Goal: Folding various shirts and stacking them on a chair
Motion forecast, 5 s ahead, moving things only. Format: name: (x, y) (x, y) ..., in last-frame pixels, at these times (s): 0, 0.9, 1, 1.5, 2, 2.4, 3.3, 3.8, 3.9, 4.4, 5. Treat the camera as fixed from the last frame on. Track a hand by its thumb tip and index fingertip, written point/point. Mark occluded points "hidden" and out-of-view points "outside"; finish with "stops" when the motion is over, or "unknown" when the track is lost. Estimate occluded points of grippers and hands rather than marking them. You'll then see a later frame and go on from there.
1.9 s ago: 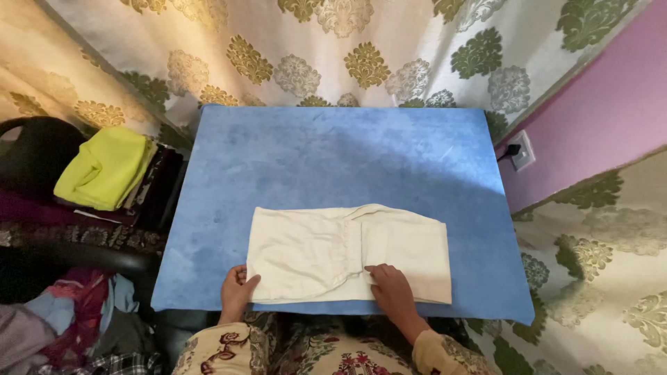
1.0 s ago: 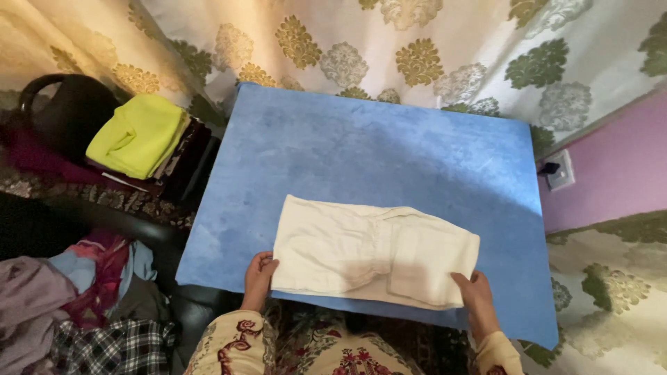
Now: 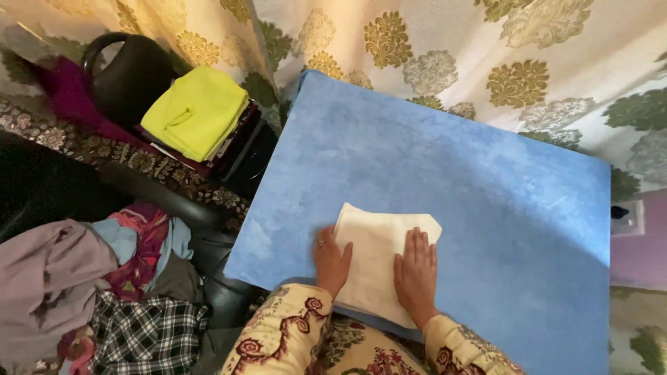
white garment: (380, 262) (386, 268) (386, 269) (383, 270) (386, 271) (383, 271) (379, 263) (382, 268) (386, 267) (364, 223) (376, 227)
left hand: (349, 243)/(334, 227) (417, 245)/(418, 226) (414, 244)/(415, 232) (410, 235)/(409, 233) (417, 242)/(411, 235) (396, 225)/(390, 215) (377, 241)/(375, 214) (360, 235)/(350, 235) (365, 232)/(361, 229) (430, 227)/(425, 213) (334, 263)/(354, 236)
right hand: (399, 256)/(410, 232) (419, 250)/(427, 233) (423, 248)/(425, 240) (428, 244)/(429, 240) (436, 233)/(434, 242) (433, 226)/(434, 228) (397, 240)/(415, 222) (481, 291)/(486, 282) (483, 288)/(491, 280) (469, 292)/(476, 279) (410, 265)/(425, 251)

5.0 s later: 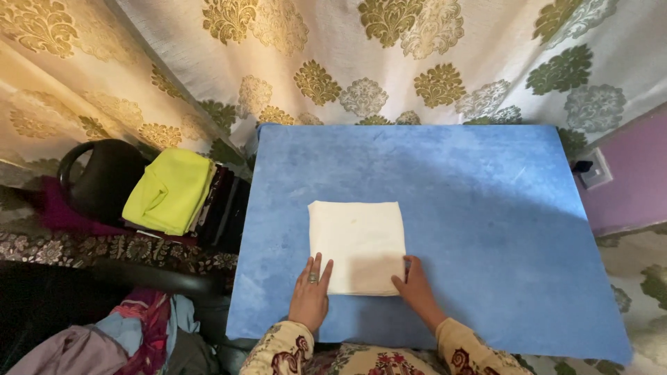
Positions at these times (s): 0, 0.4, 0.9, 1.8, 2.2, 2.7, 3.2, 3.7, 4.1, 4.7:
white garment: (356, 248) (357, 246) (354, 248) (354, 248) (354, 248) (353, 248) (391, 224) (383, 245) stops
left hand: (320, 293)/(330, 262) (335, 259)/(333, 231) (344, 227)/(336, 203) (339, 249)/(331, 224) (328, 301)/(318, 275) (303, 281)/(289, 258) (335, 275)/(326, 252) (321, 268)/(316, 249) (379, 241)/(373, 216) (378, 233)/(375, 209)
right hand: (392, 275)/(404, 258) (395, 254)/(402, 233) (355, 221)/(361, 199) (380, 258)/(396, 236) (391, 286)/(400, 261) (385, 243)/(392, 246) (395, 220)/(399, 217) (345, 244)/(345, 240) (382, 242)/(388, 218) (382, 228)/(389, 206)

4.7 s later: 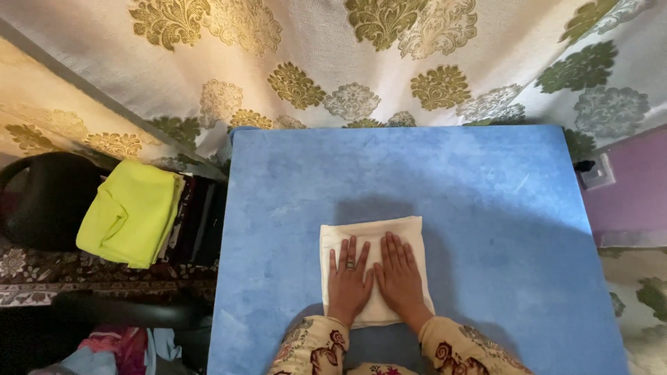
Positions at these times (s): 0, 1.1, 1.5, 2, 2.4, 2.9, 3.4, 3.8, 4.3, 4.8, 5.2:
white garment: (374, 271) (375, 276) (375, 270) (253, 259) (110, 220) (123, 210) (94, 211) (87, 205) (97, 206) stops
left hand: (372, 268)/(368, 241) (330, 301)/(302, 283) (341, 286)/(333, 280) (200, 307)/(199, 295) (40, 273)/(46, 271) (90, 255)/(85, 270) (66, 251)/(78, 247) (53, 236)/(77, 245) (72, 257)/(92, 265) outside outside
right hand: (376, 264)/(383, 238) (443, 299)/(443, 282) (407, 282)/(410, 274) (269, 244)/(282, 240) (108, 186)/(132, 182) (119, 172)/(130, 160) (93, 178)/(101, 161) (113, 179)/(113, 160) (205, 224)/(199, 215) (252, 254)/(248, 246) (249, 255)/(243, 250)

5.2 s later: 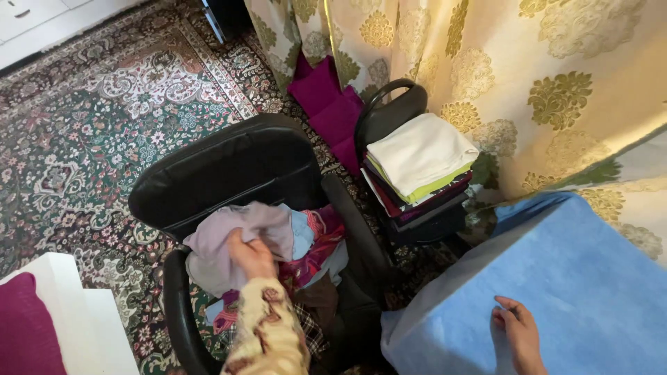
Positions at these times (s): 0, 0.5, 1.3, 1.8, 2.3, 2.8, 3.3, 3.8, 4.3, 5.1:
mauve T-shirt: (240, 240) (412, 291) outside outside outside outside outside outside outside outside
left hand: (237, 228)/(235, 224) (506, 361)/(497, 340) outside/(525, 361) outside/(636, 364) outside/(580, 371) outside outside outside outside outside
right hand: (504, 311)/(497, 299) (461, 311)/(462, 314) outside outside outside outside outside outside outside unknown

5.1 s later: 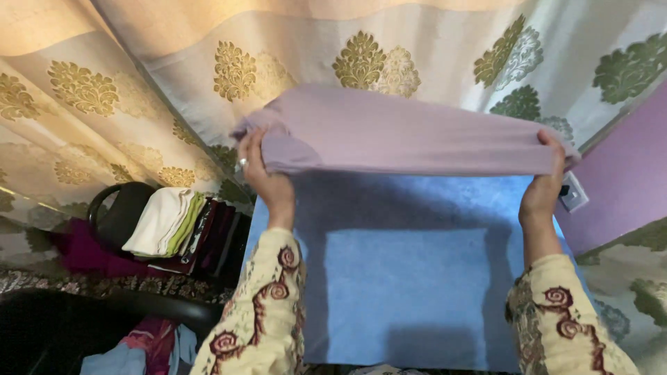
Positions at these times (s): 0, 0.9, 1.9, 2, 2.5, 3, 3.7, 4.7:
mauve T-shirt: (401, 133) (398, 223) (420, 262) (420, 260) (421, 264) (410, 262) (420, 265) (409, 250)
left hand: (269, 154)/(264, 128) (309, 262)/(303, 263) (286, 283)/(281, 275) (293, 278)/(287, 276) (290, 276)/(292, 279) (293, 309)/(278, 308) (283, 342)/(281, 343) (294, 287)/(294, 283)
right hand: (548, 152)/(544, 134) (526, 244)/(522, 250) (557, 367)/(573, 350) (555, 349)/(560, 344) (568, 365)/(572, 360) (571, 363)/(574, 352) (614, 351)/(615, 360) (551, 276)/(554, 277)

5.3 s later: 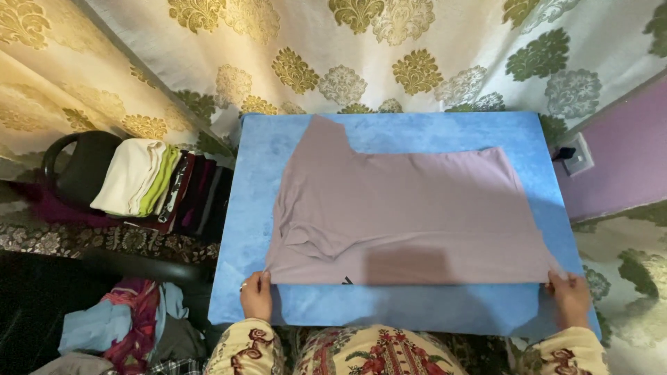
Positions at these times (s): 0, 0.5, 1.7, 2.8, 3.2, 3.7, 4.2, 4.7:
left hand: (267, 275)/(269, 279) (287, 269)/(280, 259) (299, 273)/(286, 269) (292, 248)/(296, 241) (307, 285)/(311, 268) (299, 290)/(304, 273) (331, 221)/(332, 212) (361, 166)/(370, 148)
right hand: (551, 271)/(555, 282) (505, 271)/(514, 263) (348, 270)/(353, 258) (360, 248)/(356, 246) (347, 278)/(337, 267) (346, 286)/(337, 277) (454, 214)/(450, 202) (495, 163)/(483, 151)

